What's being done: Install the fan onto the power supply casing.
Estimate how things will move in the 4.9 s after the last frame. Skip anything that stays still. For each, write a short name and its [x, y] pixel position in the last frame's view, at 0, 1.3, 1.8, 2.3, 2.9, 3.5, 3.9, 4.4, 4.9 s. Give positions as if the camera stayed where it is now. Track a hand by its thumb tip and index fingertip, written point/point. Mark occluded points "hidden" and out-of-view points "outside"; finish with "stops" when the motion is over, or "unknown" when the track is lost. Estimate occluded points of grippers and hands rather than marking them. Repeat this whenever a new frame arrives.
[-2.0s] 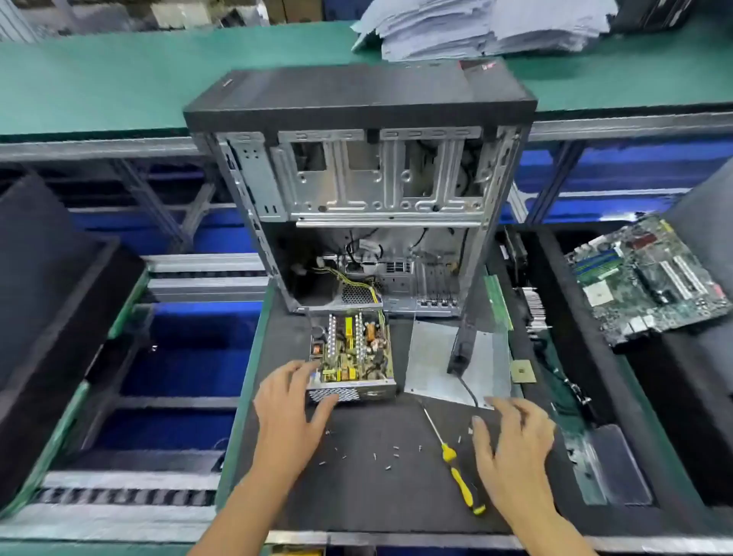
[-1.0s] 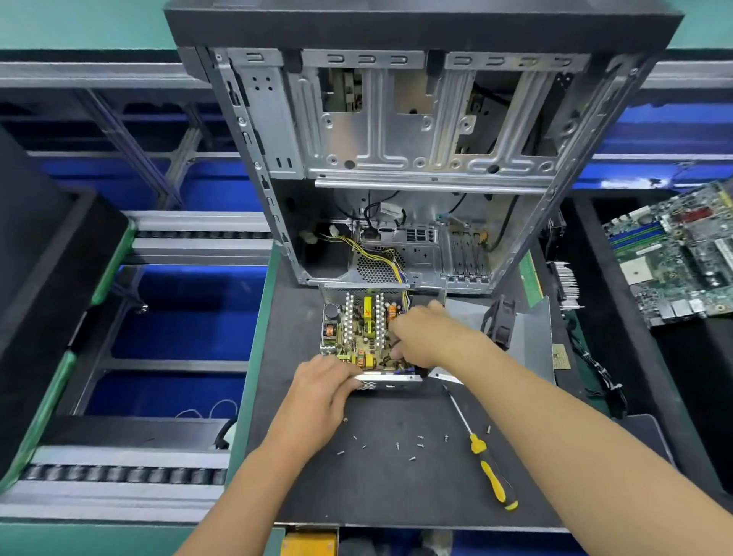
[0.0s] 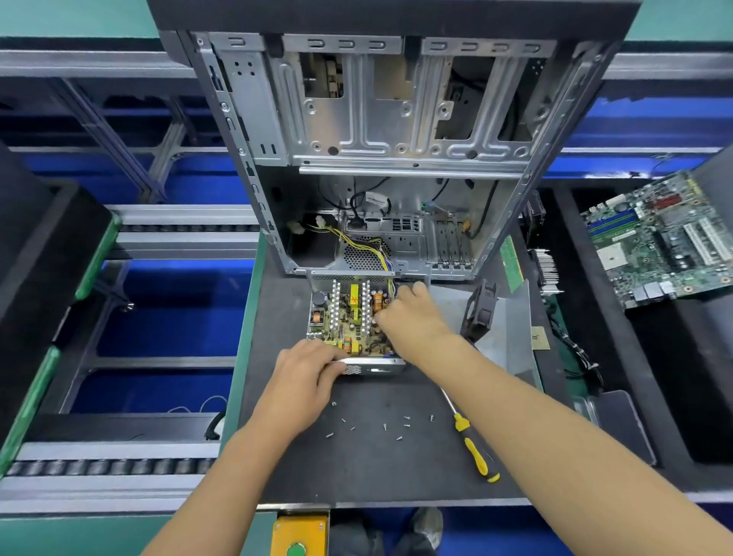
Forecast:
black cooling fan: [479, 311] [339, 329] [333, 350] [338, 339] [341, 328] [331, 331] [338, 350] stops
left hand: [340, 362]/[346, 361] [336, 345]/[333, 305] [338, 376]/[334, 343] [309, 316]/[321, 322] [324, 311]/[328, 298] [313, 327]/[319, 312] [328, 351]/[334, 336] [331, 353]/[334, 346] [336, 367]/[336, 343]
right hand: [406, 325]/[394, 329] [322, 334]/[319, 302] [348, 346]/[339, 338] [351, 320]/[338, 320] [357, 300]/[353, 294] [389, 319]/[389, 332] [383, 336]/[383, 344] [391, 341]/[388, 350] [396, 326]/[379, 328]

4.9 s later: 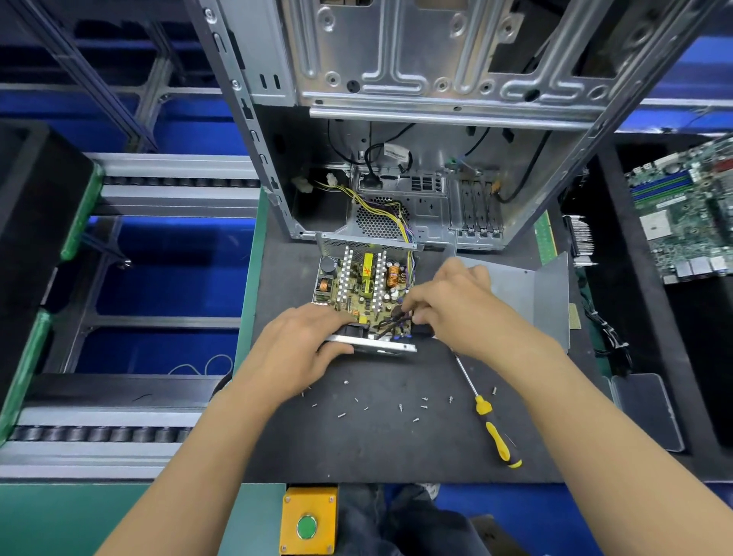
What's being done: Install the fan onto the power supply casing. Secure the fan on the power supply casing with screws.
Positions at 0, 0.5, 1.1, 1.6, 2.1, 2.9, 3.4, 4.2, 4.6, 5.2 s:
black cooling fan: [353, 331] [331, 323] [332, 323] [332, 325] [341, 317] [346, 310] [531, 265] [504, 269] stops
yellow and black screwdriver: [484, 409] [484, 409] [484, 409] [484, 409] [484, 409] [484, 409] [484, 409] [484, 409] [484, 409] [499, 425]
small silver screw: [450, 399] [450, 399] [450, 399] [450, 399] [450, 399] [450, 399] [450, 399] [437, 385] [430, 379] hidden
left hand: [350, 346]/[349, 320] [326, 339]/[329, 308] [349, 348]/[335, 315] [356, 345]/[337, 321] [356, 343]/[347, 314] [339, 293]/[346, 294] [297, 311]/[303, 307] [327, 367]/[316, 375] [425, 388]/[431, 382] [395, 372]/[399, 371]
right hand: [417, 302]/[398, 304] [413, 309]/[397, 297] [393, 316]/[386, 307] [374, 334]/[381, 306] [361, 327]/[372, 305] [349, 303]/[353, 317] [574, 259]/[563, 290] [450, 390]/[449, 387] [435, 386]/[434, 389] [475, 423]/[500, 404]

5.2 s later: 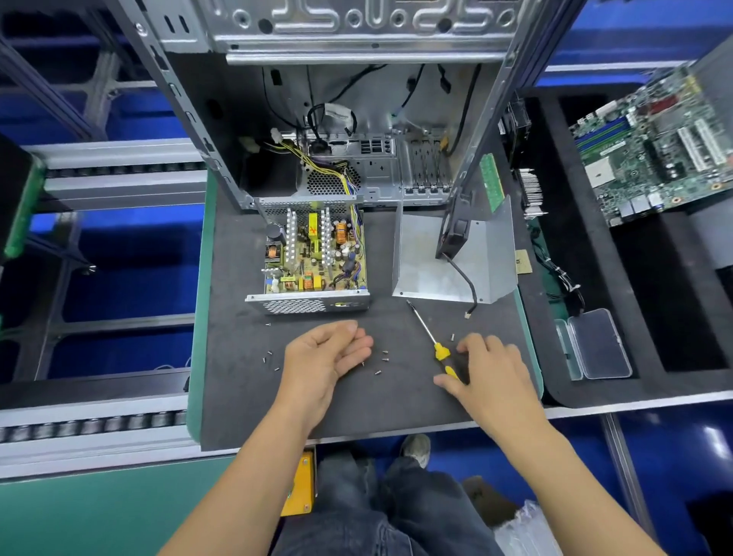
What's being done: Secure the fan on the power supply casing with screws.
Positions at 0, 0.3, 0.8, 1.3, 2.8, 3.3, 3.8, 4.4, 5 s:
yellow and black screwdriver: [443, 355] [459, 342] [443, 352] [437, 350] [405, 210] [414, 207] [374, 207] [361, 211] [342, 205]
small silver screw: hidden hidden hidden [376, 324] [354, 266] [370, 262] hidden hidden hidden
left hand: [352, 327]/[357, 327] [356, 326]/[358, 320] [365, 320]/[374, 314] [367, 323]/[377, 316] [364, 277]/[360, 247] [324, 266]/[321, 235] [329, 281]/[332, 281] [329, 281]/[332, 281] [319, 260]/[323, 260]
right hand: [434, 369]/[458, 349] [460, 354]/[459, 349] [450, 366]/[435, 355] [449, 364]/[432, 353] [457, 214]/[448, 239] [463, 208]/[460, 228] [406, 227]/[417, 233] [392, 231]/[407, 234] [371, 243]/[381, 224]

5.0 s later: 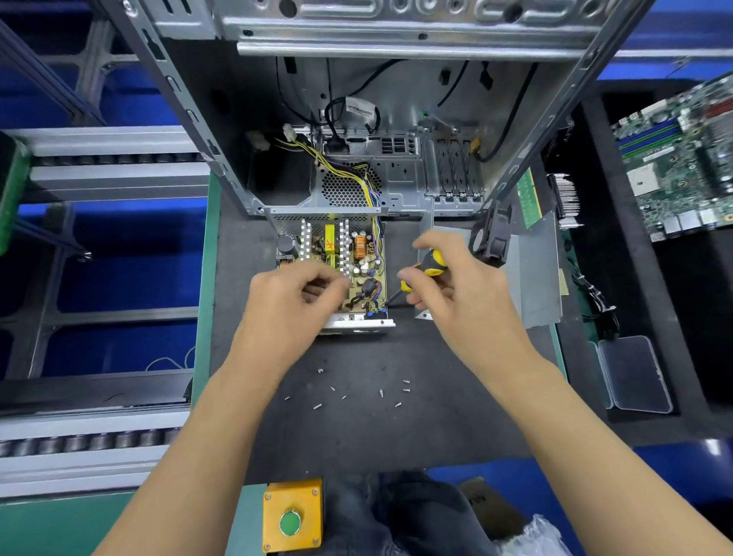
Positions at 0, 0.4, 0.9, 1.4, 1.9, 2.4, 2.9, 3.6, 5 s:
yellow and black screwdriver: [411, 283] [404, 279] [399, 281] [397, 277] [394, 279] [391, 282] hidden hidden [392, 273]
left hand: [339, 283]/[344, 285] [363, 267]/[297, 223] [358, 262]/[307, 229] [354, 301]/[330, 225] [342, 311]/[339, 200] stops
right hand: [402, 271]/[415, 249] [399, 277]/[409, 262] [390, 276]/[397, 266] [389, 279]/[401, 262] [391, 280]/[392, 271] [375, 257]/[393, 245] [375, 261]/[386, 261] [396, 270]/[411, 269] [391, 269]/[397, 272]

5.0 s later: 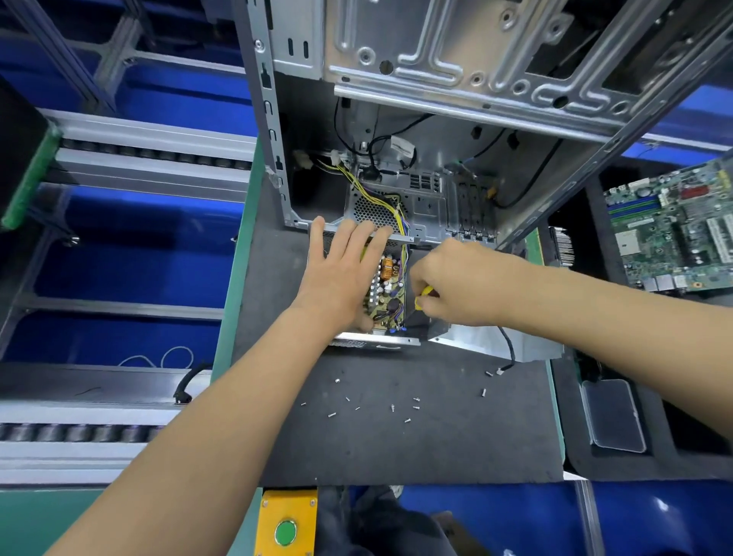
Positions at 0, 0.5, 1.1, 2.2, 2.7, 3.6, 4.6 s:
yellow and black screwdriver: [424, 297] [417, 307] [447, 296] [465, 315] [510, 286] [493, 293] [485, 301]
left hand: [364, 325]/[377, 227] [364, 326]/[377, 228] [366, 328]/[377, 227] [410, 318]/[403, 314] [426, 283]/[423, 281] [418, 277]/[420, 262] [420, 284]/[418, 264]
right hand: [425, 292]/[427, 296] [432, 295]/[406, 306] [450, 270]/[453, 285] [472, 308]/[497, 324] [544, 273]/[537, 297] [528, 278]/[516, 306] [523, 284]/[505, 317]

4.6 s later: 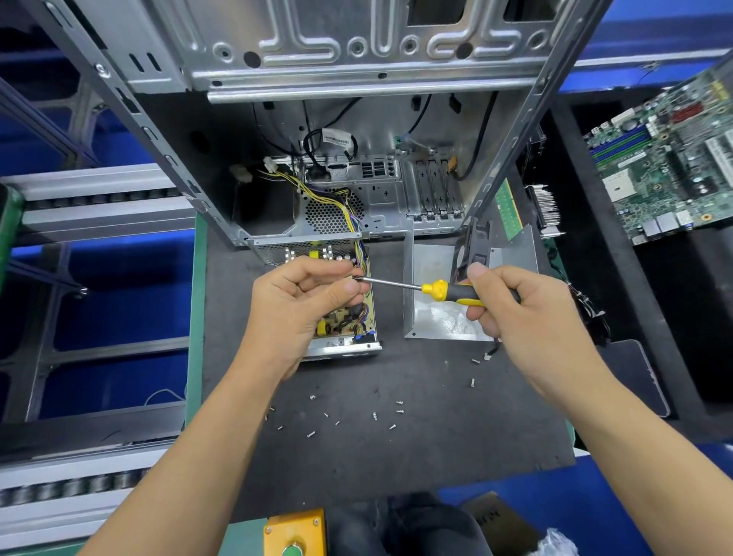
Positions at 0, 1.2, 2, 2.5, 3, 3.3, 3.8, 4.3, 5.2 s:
yellow and black screwdriver: [440, 290] [450, 279] [421, 276] [394, 287] [389, 290] [386, 292] [375, 291] [369, 305] [408, 245]
small silver screw: [357, 279] [373, 297] hidden hidden hidden hidden hidden hidden hidden
left hand: [356, 288]/[351, 267] [373, 305]/[376, 287] [374, 290]/[380, 281] [383, 305]/[377, 306] [382, 308]/[376, 309] [378, 311]/[374, 297] [341, 317]/[340, 269] [340, 317]/[335, 276] [342, 288]/[268, 260]
right hand: [475, 265]/[466, 303] [466, 250]/[485, 261] [424, 250]/[459, 237] [382, 276]/[404, 256] [378, 281]/[400, 262] [368, 288]/[396, 268] [358, 294]/[371, 278] [365, 284]/[372, 288] [403, 265]/[400, 291]

